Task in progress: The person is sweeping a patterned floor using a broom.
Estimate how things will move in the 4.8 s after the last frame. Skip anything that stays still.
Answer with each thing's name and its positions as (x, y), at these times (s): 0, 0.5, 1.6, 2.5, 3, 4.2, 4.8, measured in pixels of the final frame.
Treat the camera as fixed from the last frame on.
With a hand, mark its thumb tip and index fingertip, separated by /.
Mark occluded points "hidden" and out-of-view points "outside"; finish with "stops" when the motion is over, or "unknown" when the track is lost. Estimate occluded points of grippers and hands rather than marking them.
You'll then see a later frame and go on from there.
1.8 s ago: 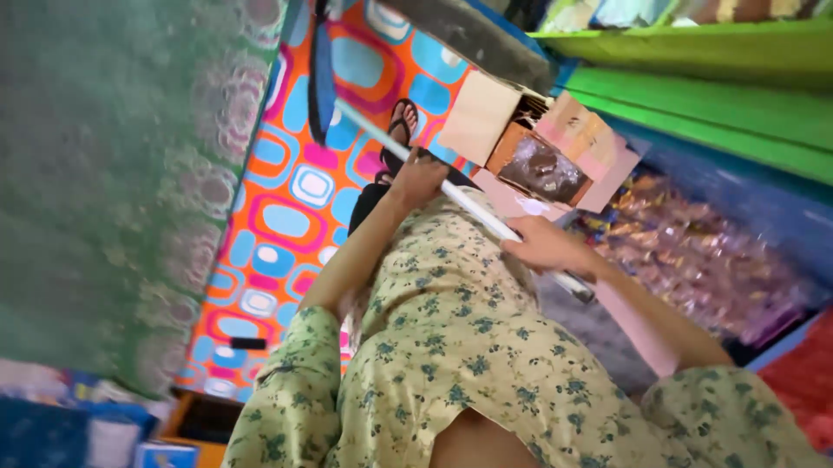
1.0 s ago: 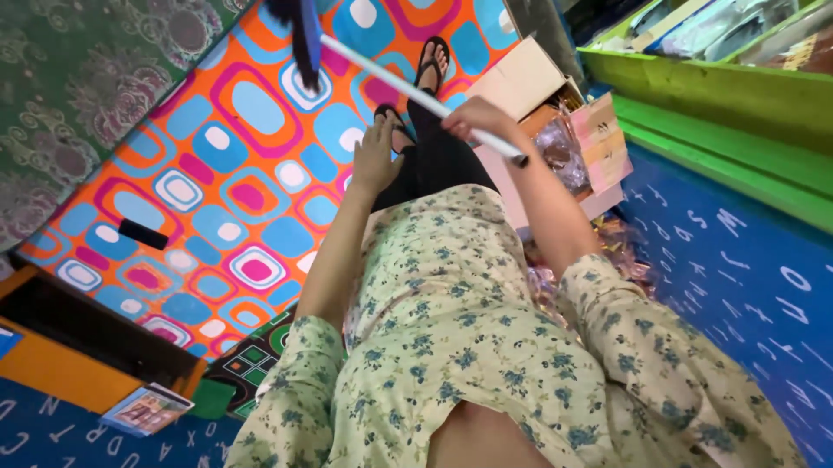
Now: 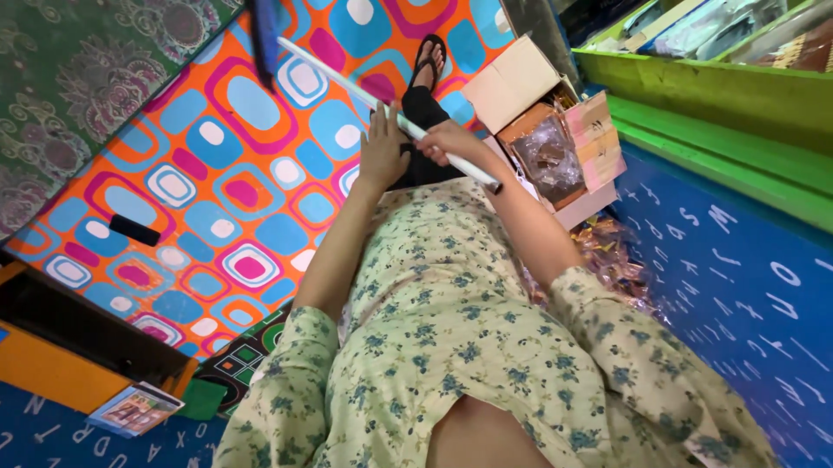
broom with white handle and blue head: (351, 88) (520, 76) (589, 72) (579, 7) outside outside (305, 98)
left hand: (409, 153)/(392, 102) (435, 126)/(435, 73) (526, 58)/(573, 10) outside outside (543, 49)/outside (380, 118)/(372, 88)
right hand: (420, 146)/(429, 151) (552, 178)/(549, 183) (567, 165)/(568, 177) (533, 63)/(543, 77) (520, 73)/(512, 93) (608, 107)/(616, 124) (439, 149)/(456, 156)

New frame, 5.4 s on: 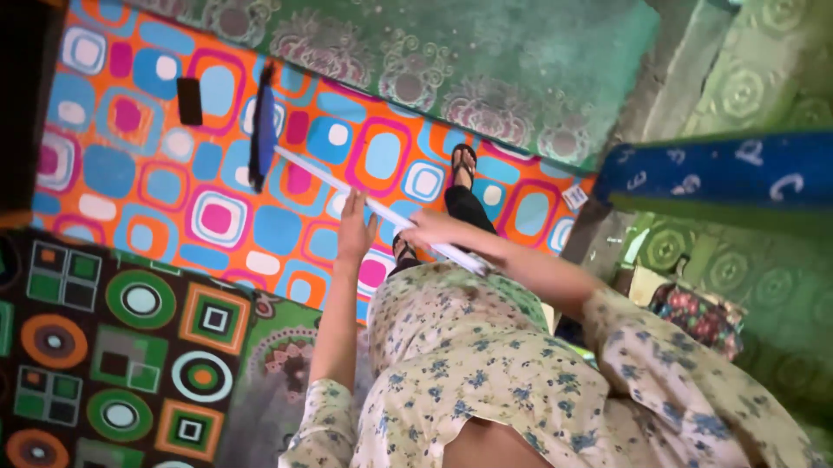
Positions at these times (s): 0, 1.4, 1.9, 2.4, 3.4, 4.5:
broom with white handle and blue head: (336, 183) (398, 16) outside (496, 17) outside outside
left hand: (377, 216)/(367, 193) (441, 72)/(435, 26) outside (452, 10)/outside outside outside
right hand: (401, 236)/(414, 244) (498, 78)/(483, 78) outside (519, 79)/(511, 84) outside outside

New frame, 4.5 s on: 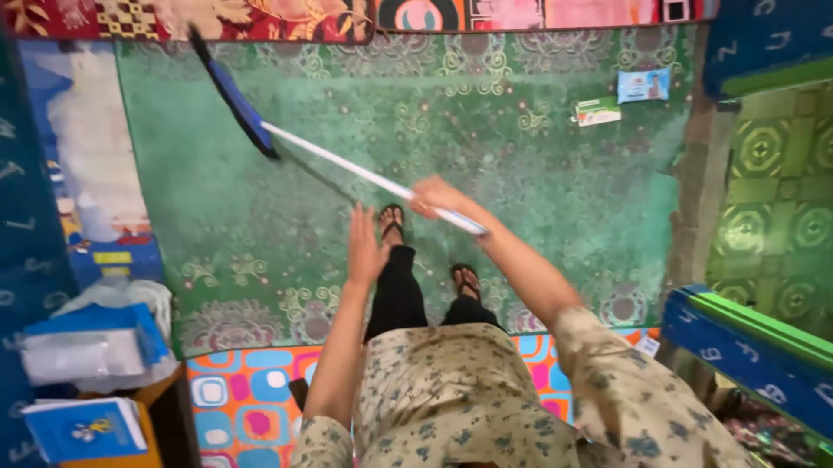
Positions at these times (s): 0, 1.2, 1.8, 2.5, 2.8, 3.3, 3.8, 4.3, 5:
broom with white handle and blue head: (336, 160) (451, 95) (429, 90) (494, 101) (484, 81) (457, 209) (504, 99) (513, 276) (397, 312)
left hand: (389, 241)/(370, 205) (420, 223)/(433, 184) (402, 213)/(407, 174) (440, 235)/(457, 203) (414, 237)/(428, 207) (420, 235)/(434, 205) (411, 261)/(421, 225) (479, 304)/(496, 274) (425, 326)/(428, 319)
right hand: (412, 203)/(416, 210) (490, 194)/(488, 204) (457, 187)/(456, 171) (510, 191)/(513, 171) (480, 125)/(487, 109) (476, 328)/(484, 311) (511, 159)/(513, 145) (529, 367)/(526, 361) (469, 379)/(467, 381)

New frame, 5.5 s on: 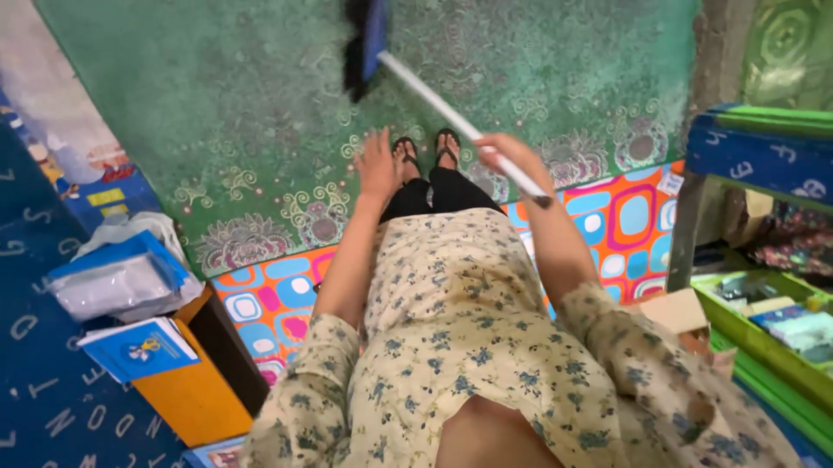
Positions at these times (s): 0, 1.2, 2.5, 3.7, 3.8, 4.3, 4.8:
broom with white handle and blue head: (427, 95) (508, 129) (566, 98) (639, 29) (659, 27) outside outside
left hand: (402, 159)/(383, 124) (486, 171)/(476, 132) (579, 140)/(571, 126) (656, 87)/(645, 71) (662, 93)/(652, 65) (753, 79)/(758, 59) (806, 33)/(796, 25)
right hand: (477, 142)/(477, 149) (548, 166)/(551, 179) (625, 139)/(631, 145) (693, 106)/(687, 119) (697, 105)/(690, 112) (815, 129)/(809, 134) (817, 57)/(820, 66)

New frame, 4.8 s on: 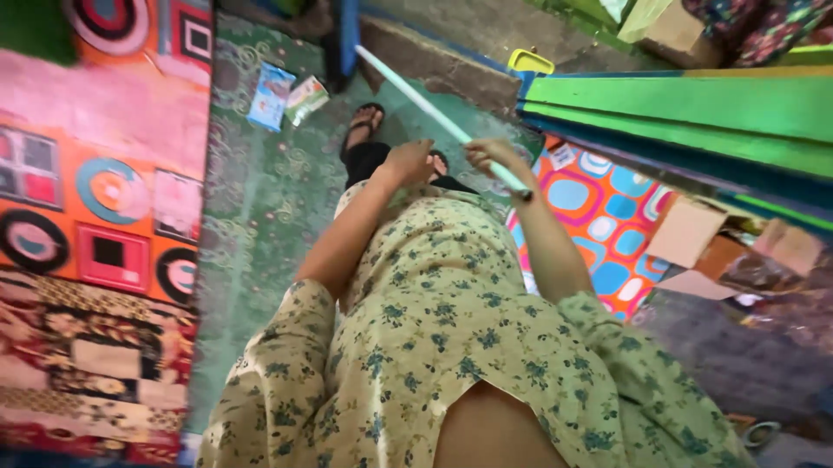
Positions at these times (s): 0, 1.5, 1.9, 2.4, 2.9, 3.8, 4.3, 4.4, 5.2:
broom with white handle and blue head: (410, 92) (382, 291) (414, 167) (406, 66) (377, 273) (380, 143) (313, 310) (299, 344) (290, 467)
left hand: (430, 170)/(425, 156) (314, 240)/(344, 245) (321, 154)/(355, 147) (365, 143)/(406, 105) (336, 201)/(386, 200) (340, 182)/(342, 172) (251, 302)/(261, 300) (241, 335)/(248, 331) (250, 434)/(252, 432)
right hand: (465, 145)/(474, 150) (334, 314)/(325, 329) (345, 187)/(341, 205) (344, 191)/(333, 198) (302, 278)/(288, 301) (289, 236)/(275, 234) (193, 360)/(179, 352) (177, 382)/(161, 372) outside/(197, 451)

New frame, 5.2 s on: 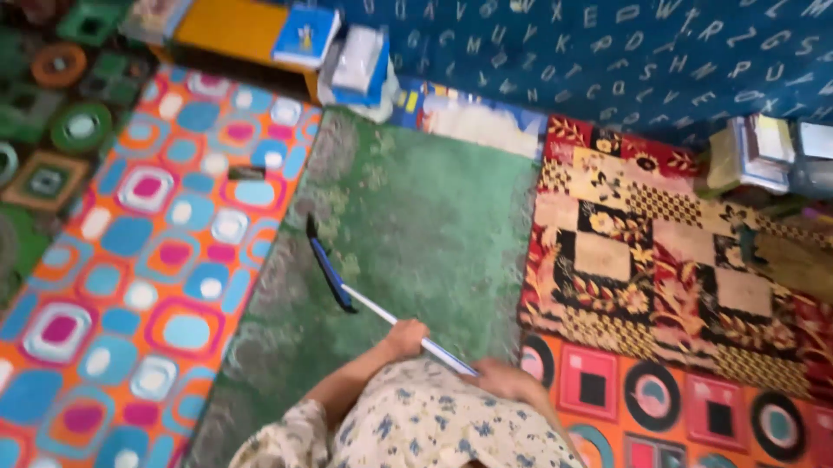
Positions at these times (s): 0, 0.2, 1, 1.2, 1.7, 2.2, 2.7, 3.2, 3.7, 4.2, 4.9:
broom with white handle and blue head: (377, 309) (362, 253) (406, 172) (440, 142) (415, 153) (376, 239) (320, 385) (351, 211) (302, 400) outside outside
left hand: (425, 344)/(423, 343) (411, 294)/(406, 291) (450, 192)/(449, 186) (466, 180)/(470, 165) (426, 195)/(416, 187) (424, 266)/(392, 271) (375, 320)/(340, 336) (384, 261)/(354, 248) (350, 366)/(315, 377) (344, 433)/outside outside
right hand: (460, 377)/(471, 380) (443, 323)/(457, 334) (490, 176)/(501, 180) (507, 145)/(512, 150) (428, 163)/(438, 161) (457, 257)/(460, 252) (384, 320)/(392, 307) (413, 211)/(421, 207) (350, 334)/(354, 323) (304, 400)/(315, 383) outside

